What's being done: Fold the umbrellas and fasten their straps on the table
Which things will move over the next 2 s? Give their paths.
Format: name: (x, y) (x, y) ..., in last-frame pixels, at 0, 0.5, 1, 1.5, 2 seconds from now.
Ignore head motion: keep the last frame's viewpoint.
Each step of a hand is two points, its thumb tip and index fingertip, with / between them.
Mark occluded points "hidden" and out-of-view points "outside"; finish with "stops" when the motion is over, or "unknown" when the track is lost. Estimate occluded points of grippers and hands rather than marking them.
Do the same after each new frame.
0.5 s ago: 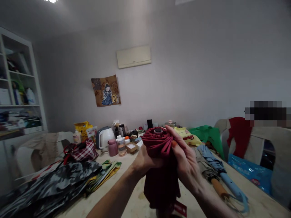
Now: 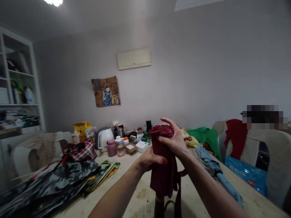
left hand: (171, 162)/(172, 146) (175, 159)/(170, 146) (174, 169)/(172, 152) (169, 176)/(170, 158) (175, 169)/(165, 150)
right hand: (159, 137)/(161, 120) (155, 134)/(160, 120) (156, 136)/(158, 122) (154, 136)/(157, 121) (154, 139)/(160, 131)

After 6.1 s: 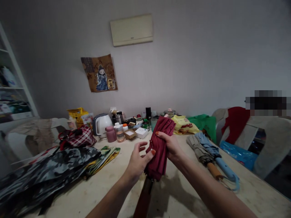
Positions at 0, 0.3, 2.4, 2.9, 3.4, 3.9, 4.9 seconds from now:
maroon folding umbrella: (158, 154) (156, 157) (149, 162) (135, 151) (137, 150) (132, 151) (137, 152)
left hand: (154, 150)/(149, 146) (144, 159)/(153, 167) (143, 173)/(159, 165) (137, 150)/(136, 152) (145, 155)/(142, 149) (135, 156)/(139, 149) (143, 159)/(142, 144)

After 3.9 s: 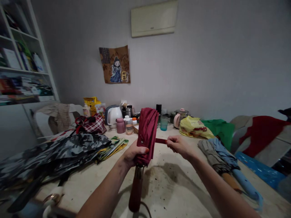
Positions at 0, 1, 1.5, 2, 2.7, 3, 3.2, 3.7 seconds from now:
maroon folding umbrella: (145, 145) (150, 147) (160, 158) (155, 149) (148, 147) (152, 147) stops
left hand: (150, 151)/(152, 145) (156, 156)/(154, 140) (155, 177)/(167, 149) (153, 168)/(151, 137) (156, 157)/(151, 144) (155, 166)/(154, 143) (156, 164)/(152, 142) (158, 164)/(155, 144)
right hand: (165, 143)/(170, 147) (159, 147)/(164, 152) (168, 141)/(173, 148) (157, 153)/(162, 157) (153, 156)/(157, 162) (153, 156)/(160, 162) (155, 157)/(158, 162) (157, 153)/(162, 160)

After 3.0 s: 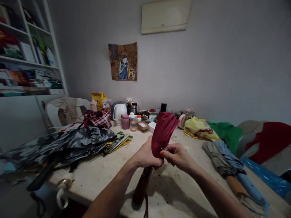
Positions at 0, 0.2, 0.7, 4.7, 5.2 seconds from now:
maroon folding umbrella: (159, 143) (157, 142) (158, 143) (159, 148) (181, 161)
left hand: (161, 162)/(160, 140) (162, 159)/(159, 139) (164, 159)/(162, 141) (163, 148)/(162, 145) (175, 167)/(178, 156)
right hand: (160, 152)/(166, 158) (161, 153)/(165, 158) (165, 149)/(169, 157) (154, 161)/(157, 143) (179, 173)/(183, 147)

